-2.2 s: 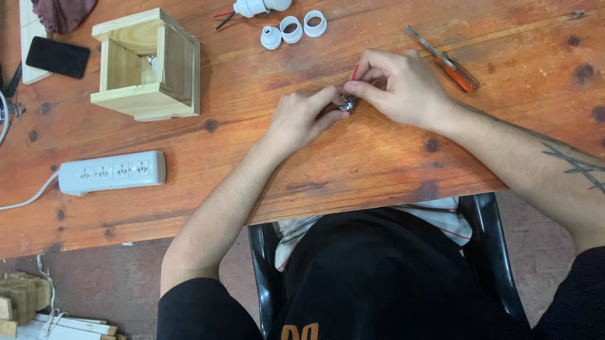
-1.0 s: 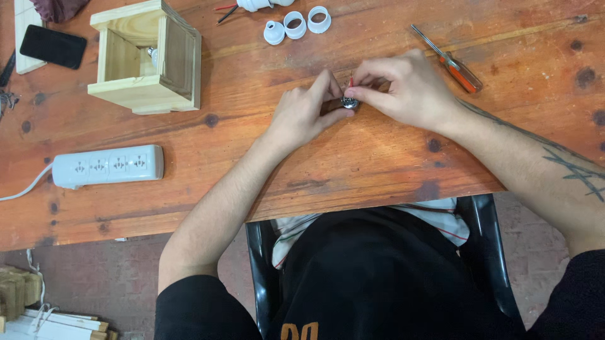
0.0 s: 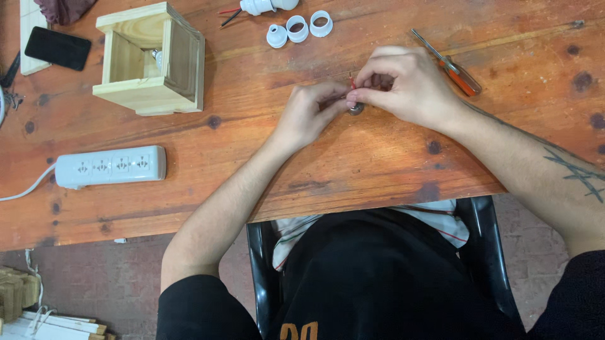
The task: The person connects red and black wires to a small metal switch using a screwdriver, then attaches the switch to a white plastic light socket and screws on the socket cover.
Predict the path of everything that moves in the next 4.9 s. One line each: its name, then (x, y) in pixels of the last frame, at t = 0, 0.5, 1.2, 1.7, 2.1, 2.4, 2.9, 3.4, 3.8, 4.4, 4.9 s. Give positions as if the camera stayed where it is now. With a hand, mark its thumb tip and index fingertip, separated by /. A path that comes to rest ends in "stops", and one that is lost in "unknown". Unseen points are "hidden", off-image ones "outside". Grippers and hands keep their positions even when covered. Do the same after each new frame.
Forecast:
short red wire: (353, 84) (356, 87) (357, 88) (357, 89) (357, 92) (352, 98) (352, 101) (351, 101) (353, 100) (351, 100) (348, 104)
orange-handled screwdriver: (448, 66) (448, 66) (402, 133) (401, 134) (400, 133) (405, 135) (404, 131) (410, 121) (410, 113) (412, 116) (409, 119)
left hand: (354, 103)/(355, 97) (357, 102)/(358, 98) (353, 104)/(357, 100) (353, 105)/(356, 100) (354, 107)/(357, 102) (355, 114)/(358, 105) (354, 111)/(357, 107) (354, 115)/(355, 107) stops
right hand: (347, 98)/(358, 91) (360, 97)/(364, 75) (407, 146)/(412, 134) (405, 143)/(414, 133) (399, 140)/(407, 134) (394, 142)/(413, 131) (398, 143)/(412, 119) (403, 136)/(414, 119) (408, 105)/(413, 114) (406, 135)/(417, 118) (405, 121)/(408, 133)

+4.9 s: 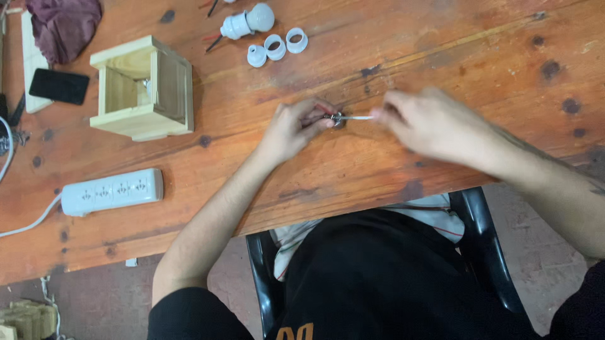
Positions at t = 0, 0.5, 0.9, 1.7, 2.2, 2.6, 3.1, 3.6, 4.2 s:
small round metal switch: (338, 120) (339, 123) (337, 122) (338, 123) (338, 124) (340, 123) (326, 117) (322, 128) (325, 127)
short red wire: (329, 110) (331, 111) (328, 111) (331, 111) (330, 111) (330, 110) (321, 92) (321, 111) (336, 100)
orange-handled screwdriver: (384, 118) (380, 133) (376, 137) (371, 136) (372, 134) (375, 135) (370, 135) (358, 155) (357, 154)
left hand: (337, 123)/(338, 111) (338, 126)/(338, 116) (340, 125)/(345, 116) (340, 128)/(343, 117) (342, 128)/(344, 117) (340, 124)/(340, 115) (316, 105)/(326, 102) (299, 101)/(333, 120) (313, 95)/(343, 130)
right hand: (382, 120)/(389, 132) (397, 132)/(378, 129) (376, 127)/(358, 138) (385, 143)/(366, 135) (376, 143)/(361, 136) (369, 133)/(351, 124) (362, 142)/(346, 116) (358, 164)/(339, 149) (367, 166)/(341, 139)

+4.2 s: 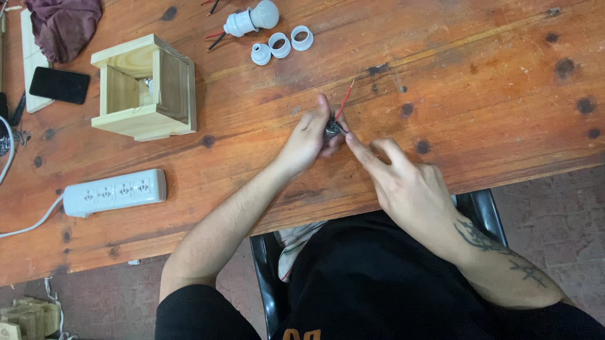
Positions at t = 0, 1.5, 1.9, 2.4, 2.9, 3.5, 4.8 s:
short red wire: (344, 101) (336, 116) (340, 120) (341, 121) (333, 118) (335, 119) (336, 111)
orange-handled screwdriver: (366, 157) (361, 161) (367, 166) (366, 166) (361, 164) (362, 163) (404, 105)
left hand: (321, 96)/(350, 131) (312, 97)/(342, 140) (322, 103)/(343, 146) (328, 105)/(341, 144) (325, 104)/(337, 143) (325, 101)/(344, 141) (311, 95)/(340, 132)
right hand: (376, 169)/(350, 141) (362, 170)/(349, 153) (361, 168)/(342, 154) (363, 162)/(346, 151) (364, 154)/(358, 157) (356, 167)/(343, 150) (373, 114)/(377, 90)

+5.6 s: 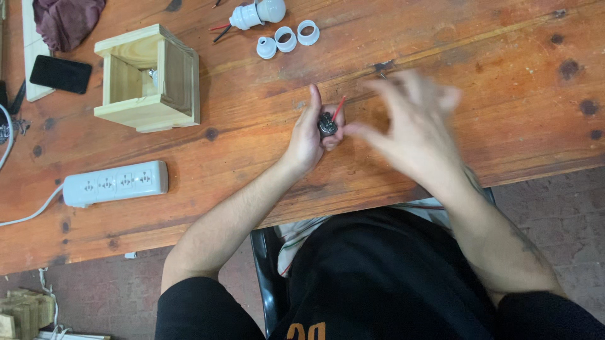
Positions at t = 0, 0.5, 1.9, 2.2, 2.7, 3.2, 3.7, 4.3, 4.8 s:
small round metal switch: (327, 125) (319, 121) (338, 133) (339, 134) (335, 131) (334, 99) (347, 99) stops
short red wire: (337, 110) (325, 102) (349, 111) (349, 108) (343, 105) (321, 78) (344, 95) stops
orange-handled screwdriver: (384, 132) (367, 151) (372, 159) (376, 156) (370, 156) (427, 80) (450, 45) stops
left hand: (310, 88)/(336, 131) (299, 83)/(334, 121) (327, 100)/(347, 133) (331, 103)/(347, 137) (327, 98)/(344, 134) (332, 106)/(340, 81) (355, 114)/(347, 92) (354, 113)/(345, 89) (319, 98)/(324, 66)
right hand: (345, 132)/(367, 85) (368, 173)/(361, 157) (363, 163)/(349, 150) (364, 156)/(352, 146) (369, 150)/(353, 141) (417, 95)/(419, 74) outside outside outside

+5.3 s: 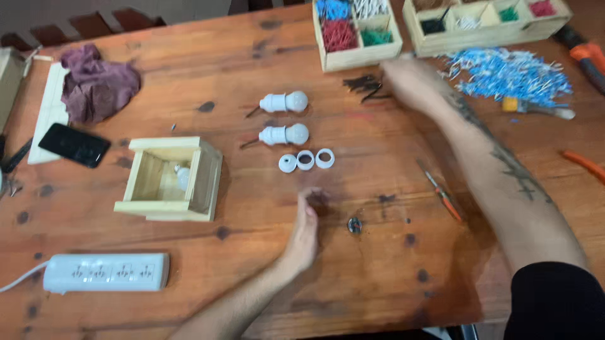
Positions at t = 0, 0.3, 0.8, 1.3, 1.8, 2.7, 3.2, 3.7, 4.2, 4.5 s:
short black wire: (357, 143) (345, 179) (312, 279) (311, 274) (318, 290) (334, 319) (335, 308) (344, 315) (320, 287) (325, 279)
left hand: (307, 211)/(324, 196) (317, 200)/(314, 175) (320, 272)/(318, 256) (300, 276)/(292, 266) (299, 279)/(296, 271) (309, 306)/(306, 295) (322, 299)/(319, 286) (322, 308)/(318, 291) (311, 277)/(311, 258) (319, 271)/(318, 253)
right hand: (388, 79)/(389, 82) (373, 113)/(370, 109) (344, 301)/(338, 301) (362, 318)/(358, 304) (352, 306)/(347, 312) outside/(368, 337) (363, 316)/outside (353, 329)/(348, 334) (363, 303)/(351, 310) (356, 299)/(348, 298)

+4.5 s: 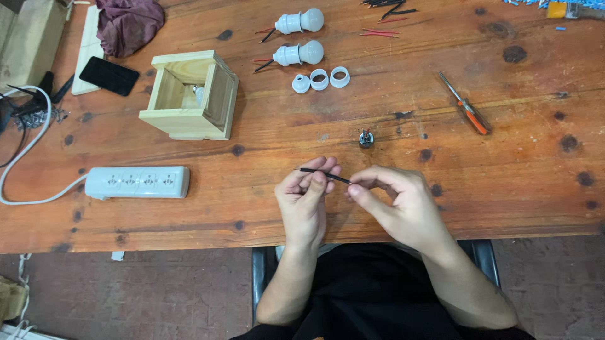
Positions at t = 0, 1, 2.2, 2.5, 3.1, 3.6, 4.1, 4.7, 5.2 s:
short black wire: (325, 175) (325, 183) (346, 190) (367, 197) (389, 112) (381, 120) (376, 122) (375, 127) (379, 124)
left hand: (320, 172)/(322, 159) (332, 178)/(336, 167) (364, 191)/(355, 178) (383, 207)/(362, 148) (368, 150)/(371, 130) (373, 155)/(364, 134) stops
right hand: (353, 186)/(345, 185) (353, 192)/(350, 191) (369, 213)/(371, 182) (375, 195)/(372, 193) (385, 117)/(387, 107) (376, 124)/(381, 117) (375, 128)/(378, 120) stops

